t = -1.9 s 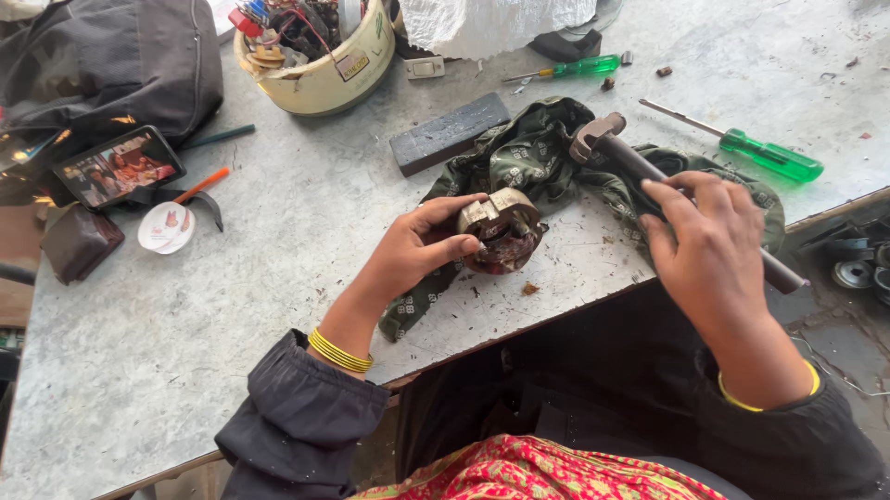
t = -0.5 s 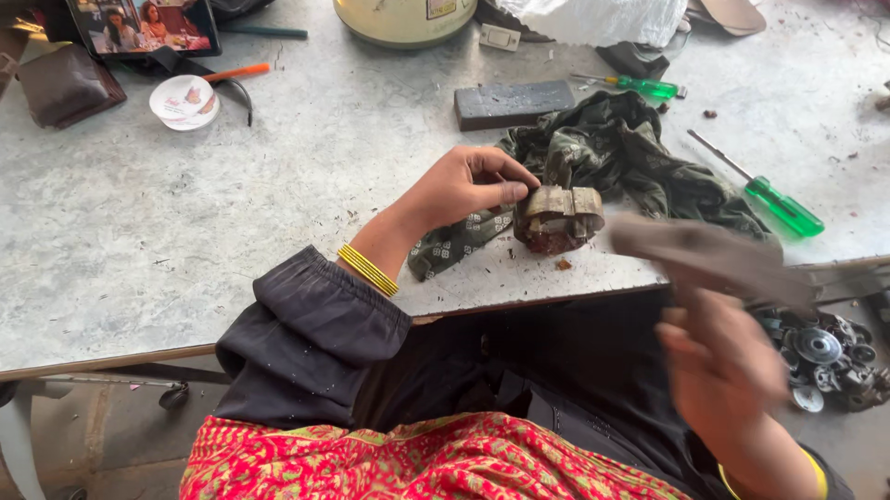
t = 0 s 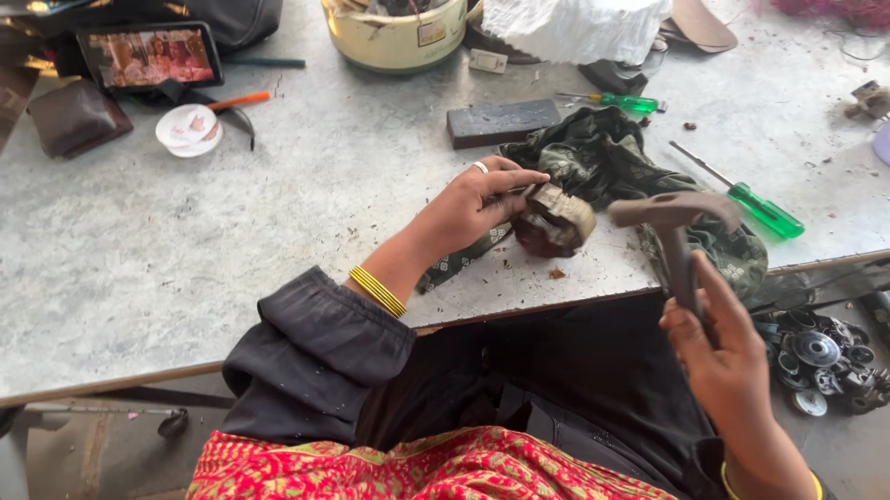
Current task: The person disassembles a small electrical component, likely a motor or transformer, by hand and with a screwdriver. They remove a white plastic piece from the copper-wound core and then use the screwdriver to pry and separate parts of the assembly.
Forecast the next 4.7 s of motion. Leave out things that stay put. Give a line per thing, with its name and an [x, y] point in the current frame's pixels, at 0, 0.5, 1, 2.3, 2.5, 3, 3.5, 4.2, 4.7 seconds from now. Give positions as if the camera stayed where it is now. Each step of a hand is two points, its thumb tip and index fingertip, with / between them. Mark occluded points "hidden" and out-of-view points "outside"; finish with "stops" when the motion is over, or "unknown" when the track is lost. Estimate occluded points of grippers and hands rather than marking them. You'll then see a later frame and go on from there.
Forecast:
claw hammer: [679, 264] [635, 278] [628, 260] [691, 213] stops
metal motor stator core: [556, 218] [550, 212] [546, 221] [537, 199] [535, 201] [535, 202] [533, 202] [538, 197] [544, 197]
left hand: [529, 206]/[548, 178] [564, 255]/[553, 165] [537, 264]/[558, 180] [527, 215]/[533, 184] [521, 195]/[527, 180] [522, 183]/[522, 175] [520, 178]/[525, 172] [528, 206]/[525, 167] [538, 202]/[526, 169]
right hand: [676, 314]/[700, 259] [640, 332]/[648, 279] [650, 315]/[639, 262] [577, 229]/[584, 187] [551, 235]/[562, 182] [549, 245]/[574, 173] [530, 240]/[561, 162] [548, 218]/[560, 167] [545, 215]/[567, 175]

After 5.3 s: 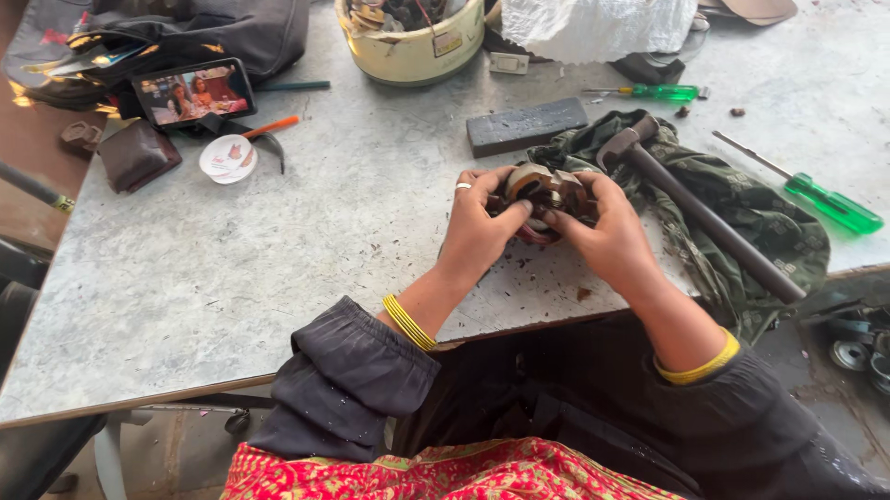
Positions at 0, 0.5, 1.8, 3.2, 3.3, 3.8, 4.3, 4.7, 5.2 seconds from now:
metal motor stator core: [538, 197] [548, 192] [525, 243] [476, 210] stops
copper wire coil: hidden [542, 154] [574, 226] [584, 189] [565, 175] [475, 122] [481, 148] [480, 162] [479, 159]
white plastic insulation piece: hidden hidden [565, 248] [583, 216] [567, 198] [491, 131] [489, 166] [483, 185] [481, 181]
left hand: [530, 203]/[520, 173] [548, 213]/[523, 176] [512, 262]/[533, 186] [498, 247]/[473, 153] [513, 223]/[485, 139] [459, 118]/[464, 114] [463, 128]/[469, 124] [471, 132]/[482, 127] [471, 129]/[484, 123]
right hand: [551, 216]/[568, 181] [547, 207]/[571, 166] [588, 237]/[597, 182] [611, 190]/[610, 137] [591, 173]/[584, 116] [521, 105]/[520, 74] [499, 187]/[481, 144] [496, 170]/[497, 155] [491, 199]/[484, 105]

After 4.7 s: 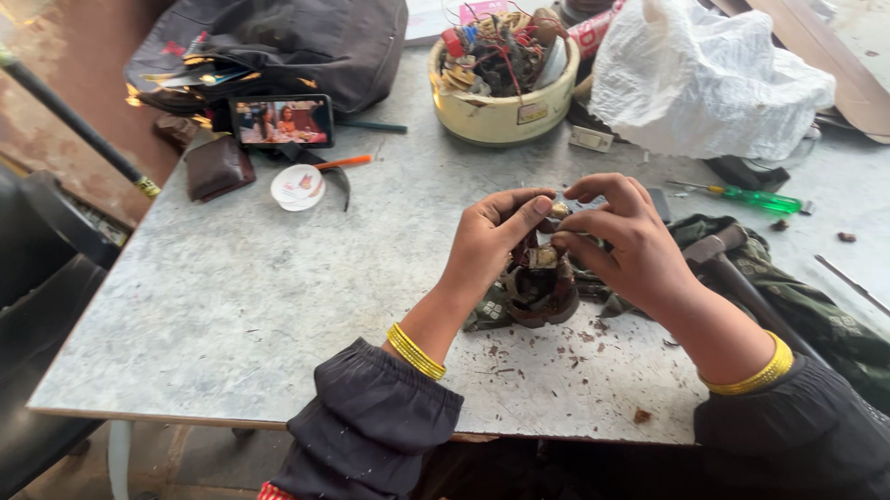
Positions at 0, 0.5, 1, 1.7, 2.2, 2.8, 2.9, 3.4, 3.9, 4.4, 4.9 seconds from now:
copper wire coil: [545, 233] [545, 232] [559, 225] [567, 225] [567, 222] [567, 207] [563, 206] [571, 197] [584, 186] [589, 185] [594, 188]
white plastic insulation piece: [544, 257] [542, 255] hidden hidden [562, 229] [546, 220] [539, 218] [541, 208] [557, 215] [516, 208] [486, 171]
left hand: [542, 203]/[553, 197] [543, 202]/[556, 194] [563, 220]/[567, 196] [559, 239]/[568, 196] [555, 225]/[559, 189] [547, 233]/[555, 170] [547, 227]/[550, 164] [553, 220]/[544, 170] [570, 233]/[559, 208] [531, 214]/[508, 195] [501, 195]/[492, 166]
right hand: [560, 244]/[564, 230] [550, 274]/[561, 180] [561, 248]/[576, 163] [573, 238]/[574, 191] [572, 231]/[575, 189] [589, 212]/[584, 184] [596, 204]/[586, 179] [599, 192]/[593, 171] [601, 192]/[613, 170] [605, 187]/[613, 167] [610, 186]/[616, 167]

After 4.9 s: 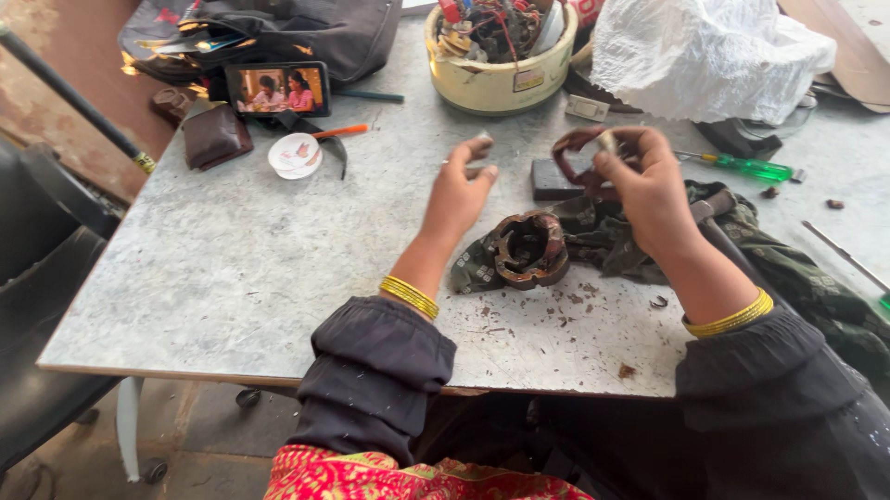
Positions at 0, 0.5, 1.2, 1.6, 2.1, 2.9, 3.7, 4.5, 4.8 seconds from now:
copper wire coil: [587, 158] [564, 166] [547, 173] [551, 171] [552, 172] [558, 164] [562, 171] [559, 173] [550, 166]
left hand: [495, 166]/[487, 139] [550, 187]/[542, 153] [542, 181]/[536, 161] [559, 190]/[544, 166] [554, 185]/[541, 164] [558, 196]/[545, 156] [567, 205]/[552, 166] [545, 192]/[538, 155] [538, 183]/[534, 152]
right hand: [602, 156]/[608, 138] [589, 162]/[583, 145] [577, 169]/[569, 155] [575, 172]/[579, 163] [584, 162]/[579, 157] [584, 162]/[591, 152] [587, 167]/[598, 163] [606, 153]/[607, 150] [576, 173]/[591, 150]

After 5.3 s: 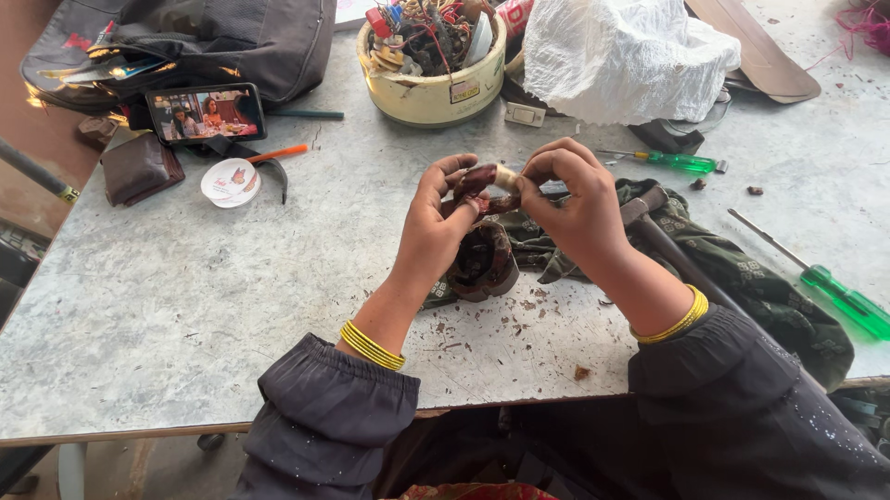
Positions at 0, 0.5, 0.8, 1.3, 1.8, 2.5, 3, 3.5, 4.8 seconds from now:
copper wire coil: [487, 189] [482, 208] [483, 207] [480, 198] [489, 200] [493, 201] [488, 214] [493, 221] [485, 192]
left hand: [477, 199]/[474, 161] [482, 197]/[495, 180] [480, 200]/[488, 179] [484, 206]/[483, 167] [508, 209]/[498, 179] [504, 209]/[499, 174] [497, 207]/[498, 183] [484, 195]/[495, 181] [470, 179]/[470, 170]
right hand: [523, 182]/[529, 177] [545, 161]/[546, 161] [516, 195]/[522, 184] [512, 202]/[509, 188] [519, 188]/[528, 187] [525, 179]/[521, 179] [514, 198]/[508, 187] [522, 181]/[514, 175] [512, 198]/[496, 185]

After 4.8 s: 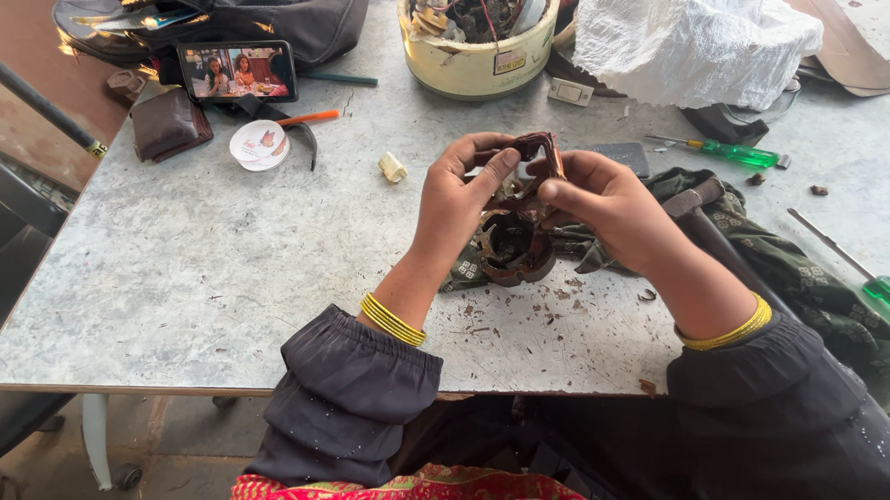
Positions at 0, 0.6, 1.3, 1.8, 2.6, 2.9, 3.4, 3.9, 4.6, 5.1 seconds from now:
copper wire coil: [527, 172] [533, 171] [536, 165] [553, 145] [542, 161] [544, 157] [547, 146] [549, 153] [551, 149] [564, 164]
left hand: [513, 157]/[512, 148] [523, 165]/[507, 169] [521, 168]/[512, 159] [521, 167]/[513, 149] [510, 182]/[519, 165] [518, 165]/[506, 153] [494, 142]/[501, 142] [530, 162]/[506, 150] [486, 136]/[487, 138] [471, 128]/[473, 135]
right hand: [556, 180]/[538, 165] [530, 214]/[542, 179] [535, 201]/[552, 175] [555, 176]/[567, 155] [538, 197]/[553, 173] [546, 183]/[554, 166] [561, 169]/[561, 153] [549, 183]/[562, 162] [566, 169]/[564, 153] [575, 169]/[562, 149]

